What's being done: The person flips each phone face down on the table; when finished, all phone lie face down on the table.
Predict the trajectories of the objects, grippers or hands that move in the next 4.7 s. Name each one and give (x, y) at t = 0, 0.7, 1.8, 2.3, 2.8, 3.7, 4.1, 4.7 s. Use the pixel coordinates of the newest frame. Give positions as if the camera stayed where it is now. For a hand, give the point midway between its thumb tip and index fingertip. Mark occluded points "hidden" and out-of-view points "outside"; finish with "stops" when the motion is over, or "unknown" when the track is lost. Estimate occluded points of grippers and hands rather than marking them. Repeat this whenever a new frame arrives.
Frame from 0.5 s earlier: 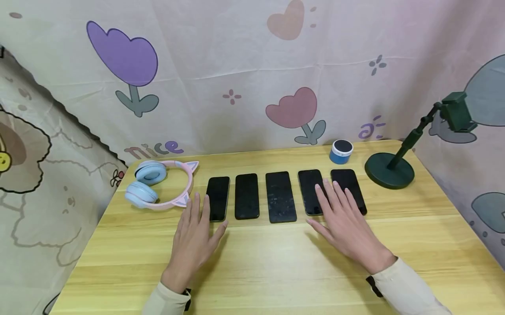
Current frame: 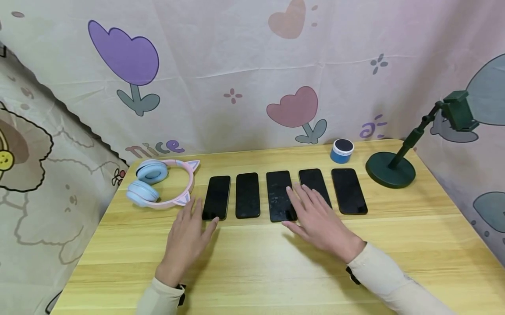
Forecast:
right hand: (282, 207) (250, 207) (222, 216) (218, 216) (218, 215) (216, 213) (215, 211) (212, 206)

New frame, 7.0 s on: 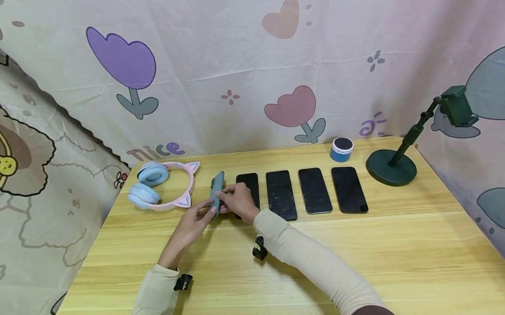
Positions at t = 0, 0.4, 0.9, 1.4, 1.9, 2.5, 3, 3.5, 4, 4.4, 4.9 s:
left hand: (208, 204) (207, 208) (205, 210) (204, 211) (203, 209) (216, 204) (228, 202) (229, 209) (235, 204) (236, 208) (233, 204)
right hand: (210, 195) (212, 200) (213, 207) (216, 212) (218, 206) (233, 196) (248, 193) (252, 197) (250, 197) (249, 202) (248, 203)

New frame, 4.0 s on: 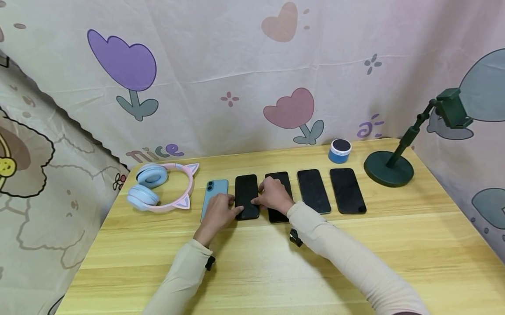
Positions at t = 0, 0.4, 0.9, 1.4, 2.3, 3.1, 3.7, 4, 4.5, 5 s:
left hand: (235, 205) (235, 209) (233, 205) (230, 204) (226, 199) (223, 196) (227, 194) (230, 194) (235, 196) (240, 197)
right hand: (249, 198) (248, 203) (248, 203) (246, 204) (237, 199) (233, 197) (232, 191) (231, 191) (232, 189) (235, 188)

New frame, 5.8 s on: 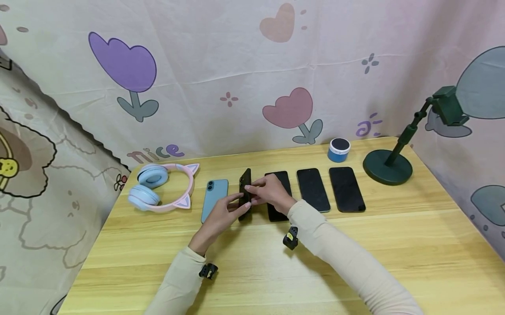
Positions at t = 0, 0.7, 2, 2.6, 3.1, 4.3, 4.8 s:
left hand: (242, 200) (240, 204) (238, 205) (246, 204) (256, 204) (265, 204) (263, 203)
right hand: (240, 188) (242, 192) (246, 200) (263, 190) (277, 186) (281, 190) (278, 191)

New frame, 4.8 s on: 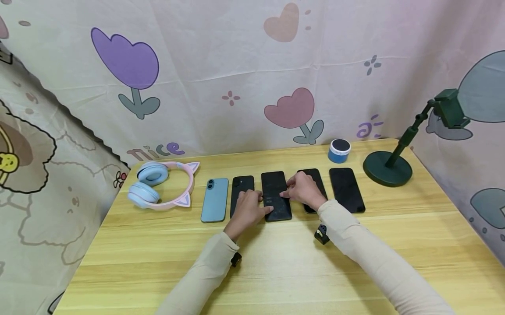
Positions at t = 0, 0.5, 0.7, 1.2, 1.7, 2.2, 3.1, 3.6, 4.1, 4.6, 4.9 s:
large dark phone with scratched screen: (276, 196) (274, 196) (272, 195) (271, 195) stops
left hand: (263, 202) (260, 201) (259, 200) (257, 199) (255, 198) (254, 195) (259, 192) (261, 192) (264, 192) stops
right hand: (279, 191) (276, 190) (275, 190) (271, 190) (268, 190) (265, 188) (261, 187) (260, 186) (262, 184) stops

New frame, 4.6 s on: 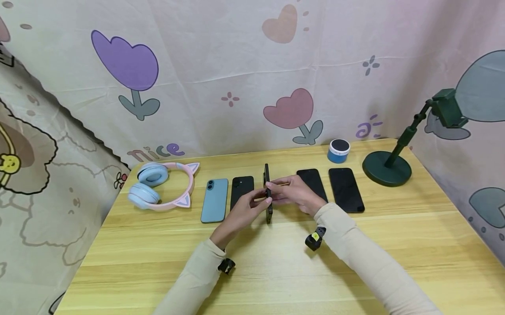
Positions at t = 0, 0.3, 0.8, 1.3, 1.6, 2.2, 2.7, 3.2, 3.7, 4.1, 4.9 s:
left hand: (266, 194) (266, 195) (267, 199) (267, 202) (269, 203) (269, 203) (267, 200) (277, 199) (287, 201) (293, 207) (301, 202)
right hand: (263, 185) (265, 185) (267, 186) (272, 186) (273, 188) (275, 193) (278, 191) (291, 187) (306, 185) (315, 184) (315, 189)

